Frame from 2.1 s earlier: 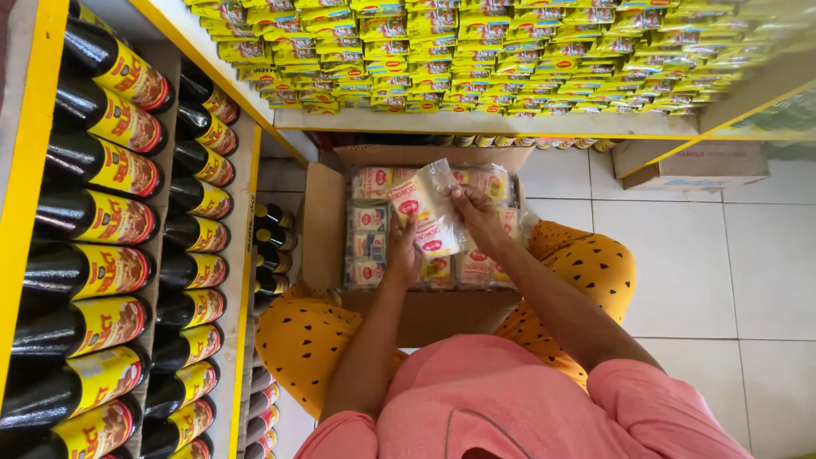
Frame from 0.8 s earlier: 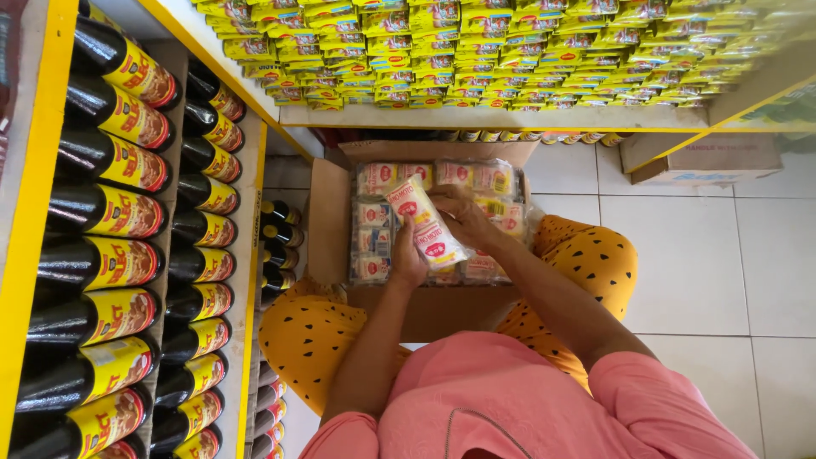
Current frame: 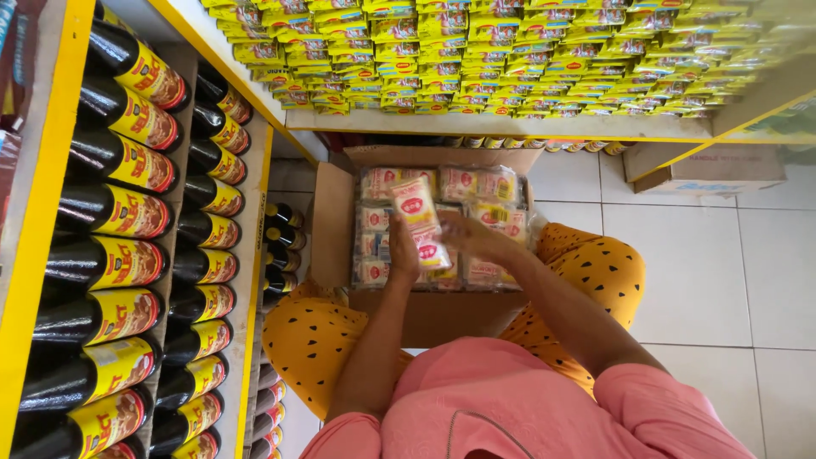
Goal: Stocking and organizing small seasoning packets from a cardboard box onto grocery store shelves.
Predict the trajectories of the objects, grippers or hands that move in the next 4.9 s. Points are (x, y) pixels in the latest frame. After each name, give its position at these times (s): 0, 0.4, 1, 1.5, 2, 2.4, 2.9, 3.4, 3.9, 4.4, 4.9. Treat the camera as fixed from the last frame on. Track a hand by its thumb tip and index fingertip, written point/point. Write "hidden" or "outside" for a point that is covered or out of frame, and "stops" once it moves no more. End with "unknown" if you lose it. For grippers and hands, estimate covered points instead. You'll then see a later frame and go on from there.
Ajinomoto seasoning sachet pack: (421, 224) (443, 230) (428, 178) outside outside outside outside outside hidden hidden hidden
Ajinomoto seasoning sachet pack: (485, 261) (485, 261) (485, 261) (485, 261) (485, 261) (485, 261) (485, 261) (485, 261) (485, 261) (485, 261) (507, 200)
left hand: (395, 216)/(407, 205) (427, 221)/(434, 220) (418, 218)/(401, 187) outside outside outside outside (359, 8)/outside (447, 224)/(446, 194) (478, 263)/(467, 249) (470, 251)/(467, 249)
right hand: (434, 239)/(429, 223) (446, 210)/(445, 206) (439, 177)/(436, 142) outside outside outside outside outside (481, 178)/(475, 145) (494, 215)/(488, 197) (494, 227)/(485, 211)

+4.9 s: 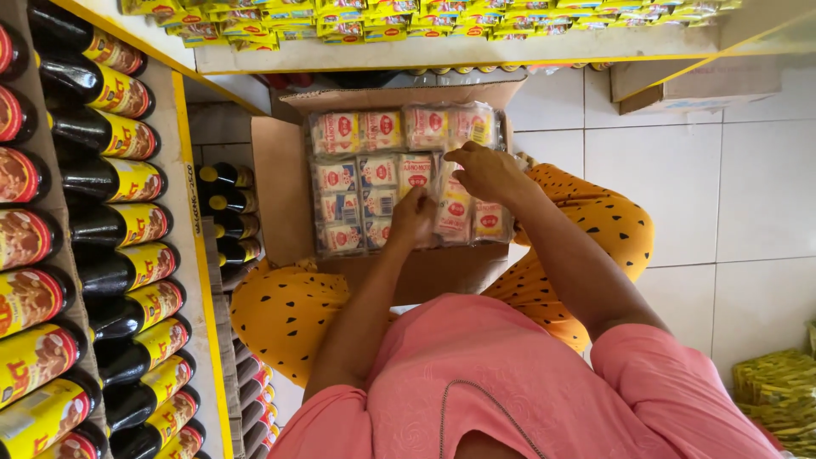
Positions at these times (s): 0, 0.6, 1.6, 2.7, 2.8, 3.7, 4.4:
Ajinomoto seasoning sachet pack: (454, 201) (428, 195) (415, 196) (379, 172) (377, 173) (373, 189) (369, 201)
left hand: (432, 201)/(430, 198) (420, 181)/(411, 179) (382, 156)/(370, 147) (345, 155)/(342, 160) (338, 159)/(336, 158) (331, 175)/(330, 170) (327, 165)/(317, 167)
right hand: (457, 176)/(446, 156) (444, 171)/(440, 163) (428, 155)/(439, 166) (439, 135)/(426, 143) (441, 137)/(425, 142) (445, 165)/(437, 161) (421, 194)/(405, 175)

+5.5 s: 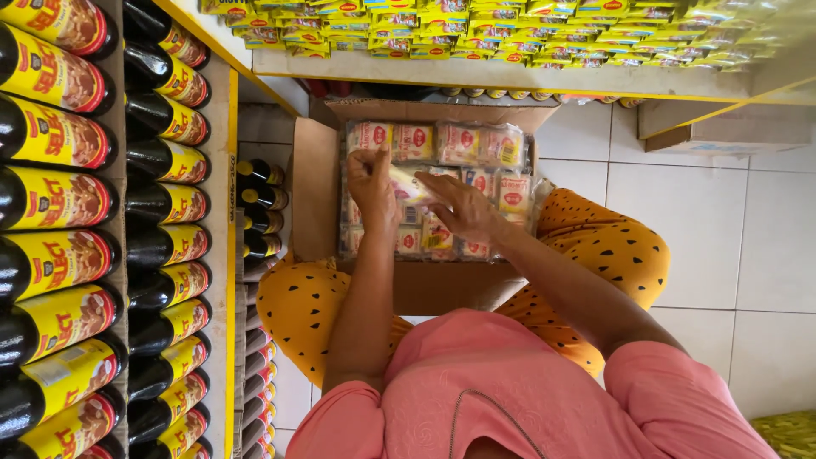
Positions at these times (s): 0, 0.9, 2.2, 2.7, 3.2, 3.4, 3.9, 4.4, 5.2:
Ajinomoto seasoning sachet pack: (411, 186) (435, 170) (465, 171) (474, 165) (496, 150) (497, 149) (483, 154) (483, 151) (466, 150)
left hand: (384, 148)/(374, 162) (431, 160)/(415, 139) (468, 203)/(447, 136) (471, 221)/(446, 138) (485, 237)/(458, 147) (488, 234)/(454, 144) (496, 234)/(462, 151) (495, 223)/(461, 152) (492, 216)/(461, 155)
right hand: (428, 207)/(419, 172) (440, 189)/(433, 162) (483, 166)/(445, 155) (501, 137)/(451, 149) (523, 123)/(465, 131) (527, 125)/(466, 132) (506, 127)/(463, 157) (504, 126)/(460, 141) (480, 134)/(458, 137)

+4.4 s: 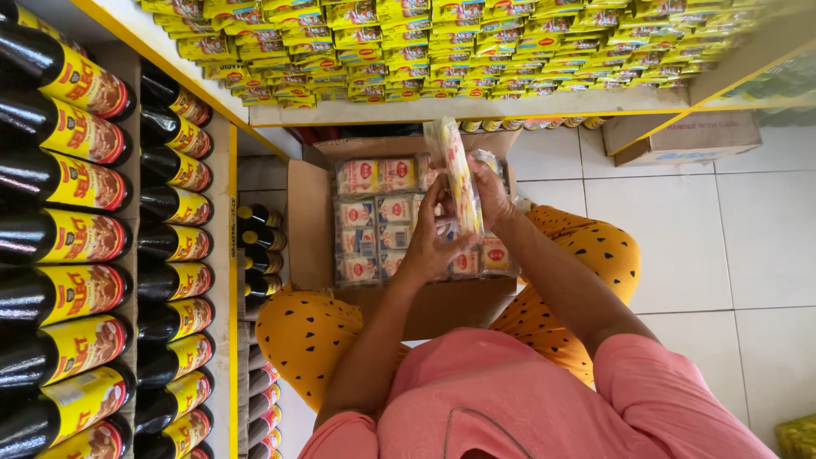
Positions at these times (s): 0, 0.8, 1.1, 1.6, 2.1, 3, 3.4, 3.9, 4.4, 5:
Ajinomoto seasoning sachet pack: (456, 177) (441, 178) (430, 179) (429, 173) (418, 135) outside outside outside hidden hidden
left hand: (475, 239)/(437, 181) (471, 233)/(438, 183) (441, 212)/(425, 192) (425, 218)/(412, 175) (403, 200)/(384, 156) outside outside outside outside (417, 224)/(405, 206)
right hand: (473, 155)/(437, 172) (452, 163)/(435, 168) (440, 176)/(428, 172) (436, 177)/(426, 168) (433, 136)/(420, 131) outside outside outside unknown

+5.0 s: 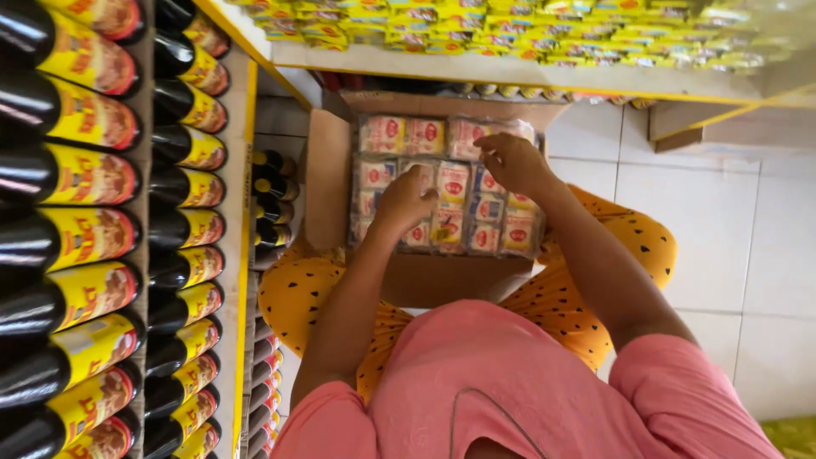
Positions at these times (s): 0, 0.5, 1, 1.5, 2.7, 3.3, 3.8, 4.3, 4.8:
Ajinomoto seasoning sachet pack: (449, 207) (449, 207) (456, 203) (449, 203) (421, 151) (423, 162) (415, 167) (408, 172) (407, 161)
left hand: (434, 190)/(424, 169) (440, 197)/(426, 176) (443, 194)/(432, 188) (432, 188)/(432, 184) (391, 138)/(387, 123) (396, 143)/(377, 120) (374, 146)/(361, 129) (360, 144)/(353, 124) (362, 137)/(349, 124)
right hand: (482, 157)/(474, 144) (487, 180)/(481, 169) (472, 203)/(462, 187) (471, 194)/(463, 184) (470, 147)/(457, 149) (460, 158)/(451, 166) (447, 190)/(440, 158) (449, 175)/(433, 164) (434, 186)/(434, 153)

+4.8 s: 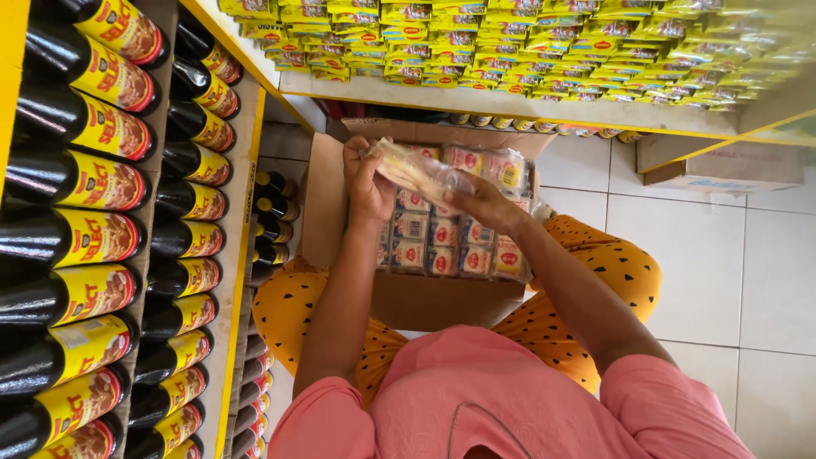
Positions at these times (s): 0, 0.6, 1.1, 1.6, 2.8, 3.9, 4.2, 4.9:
Ajinomoto seasoning sachet pack: (418, 175) (427, 167) (425, 162) (427, 162) (442, 159) (434, 136) (416, 158) (422, 183)
left hand: (376, 154)/(364, 143) (398, 161)/(387, 138) (386, 149)/(388, 150) (379, 151)/(380, 154) (383, 149)/(399, 152) (385, 148)/(384, 130) (379, 144)/(382, 140) (397, 145)/(402, 141)
right hand: (441, 202)/(442, 174) (463, 164)/(452, 155) (468, 161)/(453, 156) (471, 159)/(461, 161) (473, 166)/(475, 156) (484, 165)/(482, 120) (450, 201)/(440, 162) (430, 195)/(421, 161)

